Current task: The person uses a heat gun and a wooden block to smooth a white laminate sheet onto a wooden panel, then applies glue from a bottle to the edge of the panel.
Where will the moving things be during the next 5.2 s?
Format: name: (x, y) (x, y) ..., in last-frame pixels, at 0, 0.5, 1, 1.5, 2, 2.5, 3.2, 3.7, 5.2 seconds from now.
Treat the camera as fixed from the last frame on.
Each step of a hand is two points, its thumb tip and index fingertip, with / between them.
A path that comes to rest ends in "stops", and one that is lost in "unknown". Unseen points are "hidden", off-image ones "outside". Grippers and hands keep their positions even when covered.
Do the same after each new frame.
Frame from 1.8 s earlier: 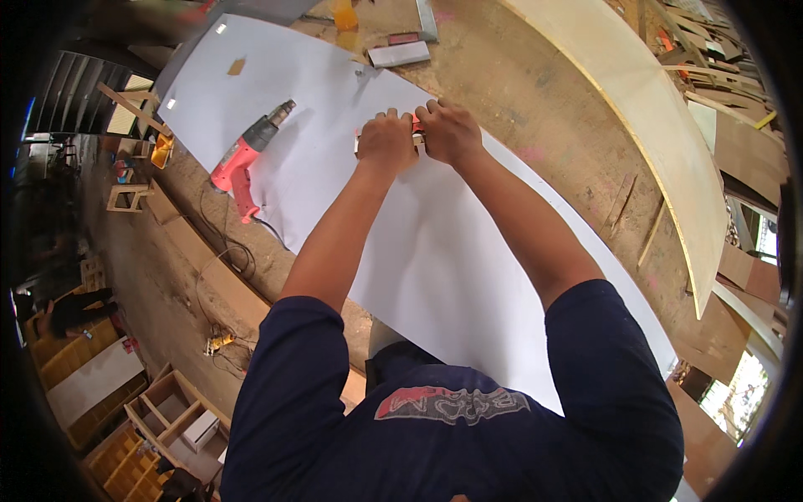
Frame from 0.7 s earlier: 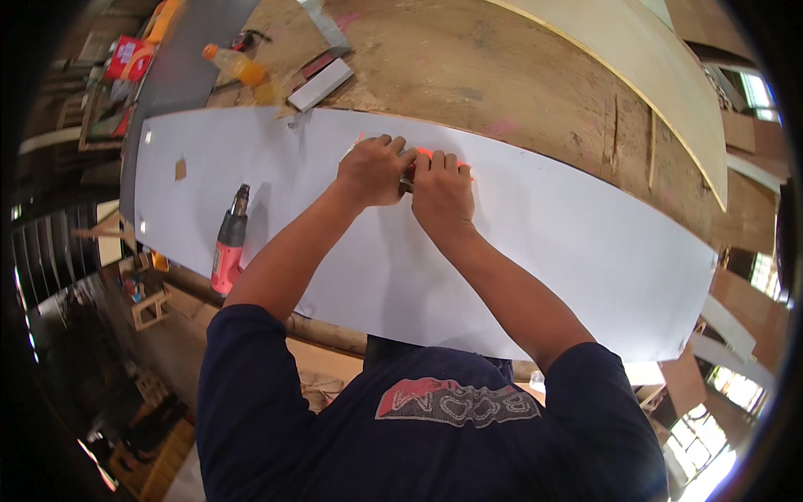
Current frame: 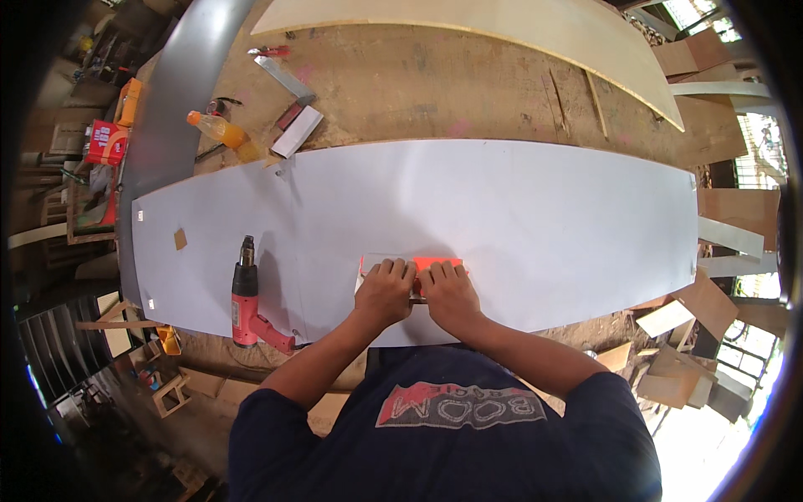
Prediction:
wooden block with orange scraper: (413, 271) (421, 216) (426, 157) (427, 278) (428, 155) (441, 246) (449, 335) (573, 323) (398, 244)
left hand: (405, 293)/(407, 272) (402, 229)/(412, 214) (417, 165)/(420, 159) (421, 296)/(425, 275) (418, 165)/(419, 153) (428, 255)/(424, 253) (456, 343)/(444, 324) (488, 291)/(464, 257) (400, 302)/(361, 281)
right hand: (430, 286)/(426, 273) (430, 230)/(432, 220) (437, 171)/(441, 160) (441, 295)/(440, 280) (442, 167)/(437, 149) (454, 254)/(450, 242) (475, 346)/(471, 335) (580, 351)/(580, 330) (437, 254)/(429, 242)

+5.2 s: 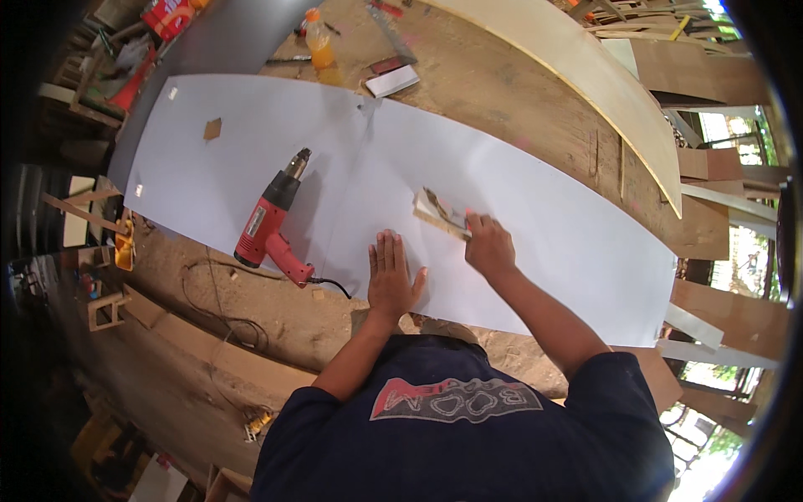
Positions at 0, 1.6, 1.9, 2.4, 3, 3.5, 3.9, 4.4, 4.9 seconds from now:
wooden block with orange scraper: (442, 215) (567, 315) (544, 393) (432, 422) (452, 406) (424, 384) (386, 382) (415, 390) (452, 347)
left hand: (423, 270)/(394, 236) (413, 330)/(417, 326) (396, 327)/(395, 318) (388, 281)/(397, 259) (347, 274)/(359, 249) (357, 280)/(366, 258) (339, 269)/(350, 243) (345, 276)/(347, 253) (332, 279)/(358, 216)
right hand: (474, 235)/(471, 222) (551, 340)/(556, 336) (531, 395)/(530, 397) (422, 424)/(421, 428) (440, 413)/(443, 412) (410, 392)/(414, 394) (371, 390)/(379, 391) (396, 396)/(408, 396) (437, 364)/(451, 357)

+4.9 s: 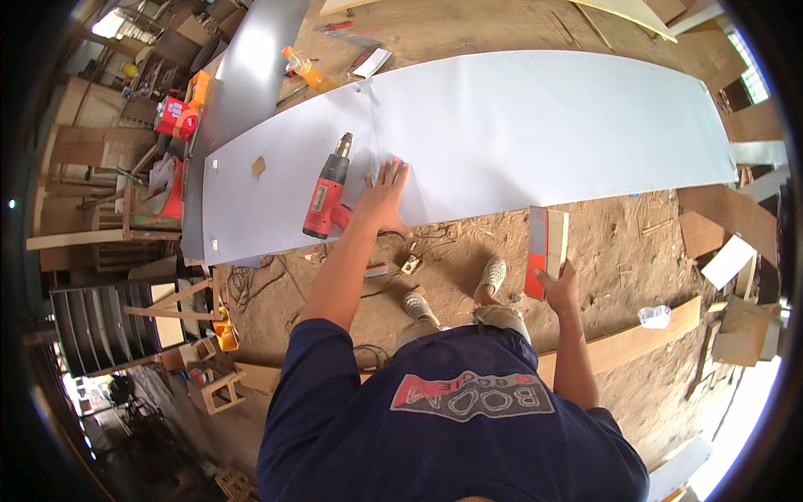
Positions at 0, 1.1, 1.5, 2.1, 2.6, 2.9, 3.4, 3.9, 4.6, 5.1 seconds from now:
wooden block with orange scraper: (546, 250) (538, 260) (533, 257) (499, 235) (428, 209) (330, 231) (273, 234) (229, 205) (211, 137) (211, 137)
red heat gun: (327, 193) (327, 193) (327, 193) (337, 187) (246, 261) (180, 264) (189, 236) (184, 241) stops
white laminated wooden panel: (452, 138) (452, 138) (452, 138) (452, 138) (452, 138) (452, 138) (452, 138) (452, 138) (452, 138) (444, 156)
left hand: (407, 230)/(402, 164) (411, 229)/(397, 178) (408, 227)/(400, 210) (352, 199)/(320, 192) (258, 265)/(241, 263) (190, 268)/(176, 266) (197, 239)/(187, 233) (209, 253)/(195, 249) (283, 262)/(278, 249) (322, 242)/(321, 215)
right hand: (539, 273)/(551, 263) (534, 282)/(544, 271) (527, 280)/(538, 266) (502, 263)/(509, 242) (420, 242)/(431, 221) (327, 255)/(336, 235) (269, 253)/(283, 234) (221, 215)/(235, 199) (304, 214)/(309, 206) (460, 205)/(462, 207)

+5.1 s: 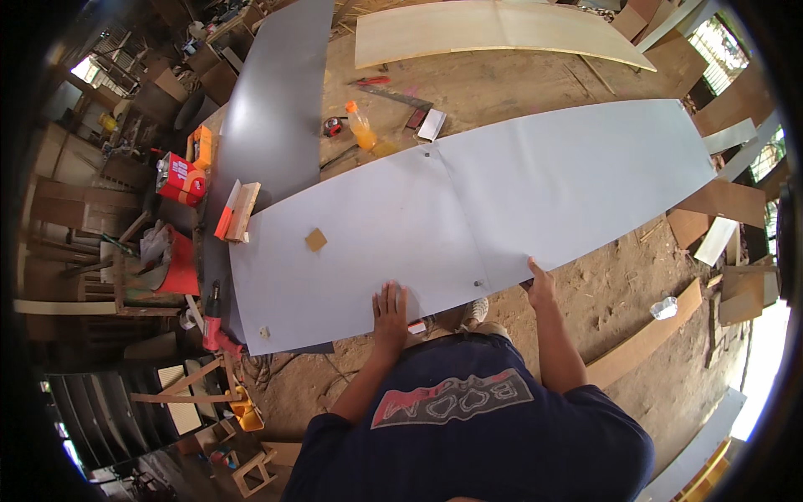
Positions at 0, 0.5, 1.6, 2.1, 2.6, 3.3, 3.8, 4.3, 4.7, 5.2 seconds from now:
white laminated wooden panel: (470, 211) (474, 236) (472, 191) (468, 219) (451, 229) stops
gray screwdriver: hidden hidden hidden hidden hidden hidden hidden hidden (211, 213) (192, 212)
left hand: (403, 317)/(400, 290) (408, 354)/(417, 318) (373, 281)/(375, 249) (416, 323)/(423, 291) (413, 325)/(402, 300) (396, 312)/(396, 309) (412, 345)/(412, 341) (233, 263)/(237, 268) (209, 217)/(202, 215) (205, 219)/(193, 213)
right hand: (529, 257)/(525, 258) (571, 271)/(568, 263) (590, 164)/(585, 172) (550, 258)/(546, 260) (539, 262)/(530, 270) (488, 344)/(500, 335) (497, 362)/(501, 356) (486, 395)/(490, 391) (459, 411)/(465, 413) (452, 401)/(460, 402)

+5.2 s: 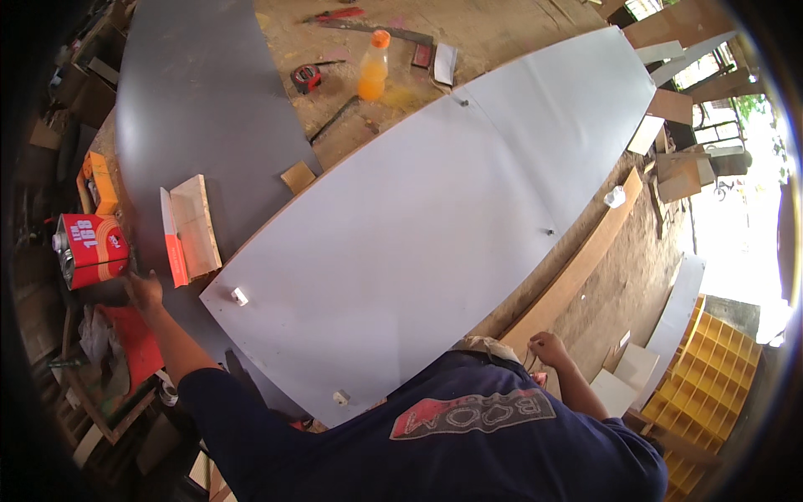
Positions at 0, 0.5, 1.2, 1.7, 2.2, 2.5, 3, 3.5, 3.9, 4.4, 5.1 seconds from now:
gray screwdriver: (133, 264) (145, 269) (587, 242) (581, 224) (586, 231) (571, 241) (578, 243) (571, 239) stops
left hand: (152, 265)/(134, 264) (146, 274)/(137, 280) (585, 249)/(573, 237) (543, 238)/(541, 233) (544, 233)/(540, 230) stops
right hand: (531, 346)/(535, 344) (532, 336)/(536, 333) (584, 249)/(584, 227) (574, 232)/(577, 217) (578, 235)/(583, 216) (572, 241)/(575, 229) (582, 243)/(580, 233) (580, 236)/(574, 225) (574, 235)/(571, 218) (574, 235)/(572, 222) (579, 231)/(577, 217)

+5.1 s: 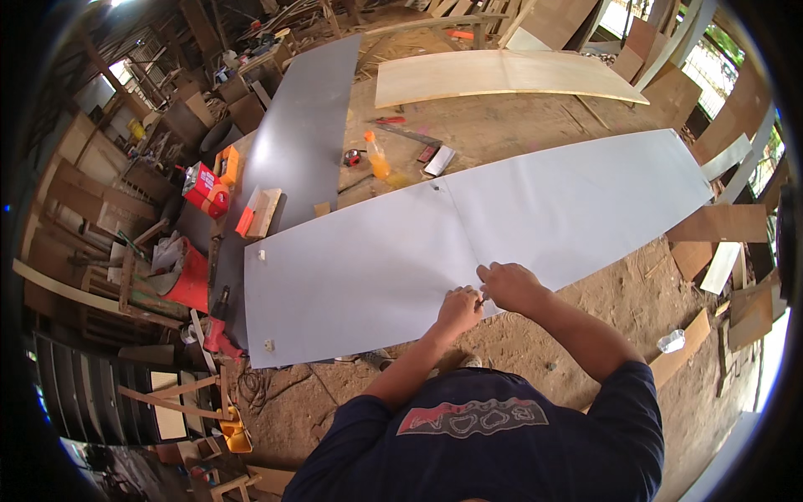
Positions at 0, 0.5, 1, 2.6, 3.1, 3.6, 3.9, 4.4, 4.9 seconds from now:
gray screwdriver: (483, 297) (481, 300) (482, 299) (536, 310) (538, 312) (537, 317) (538, 314) (547, 306) (562, 306)
left hand: (479, 307)/(477, 303) (483, 307)/(479, 305) (477, 308)/(475, 304) (481, 307)/(474, 300) (482, 310)/(474, 302) (482, 305)/(476, 299) (483, 306)/(477, 303) (483, 303)/(476, 302) (400, 282)/(397, 283)
right hand: (489, 294)/(490, 280) (493, 295)/(492, 283) (484, 298)/(482, 280) (544, 314)/(551, 308) (546, 316)/(553, 309) (544, 321)/(551, 314) (545, 317)/(551, 312) (556, 308)/(561, 305) (565, 293)/(566, 290)

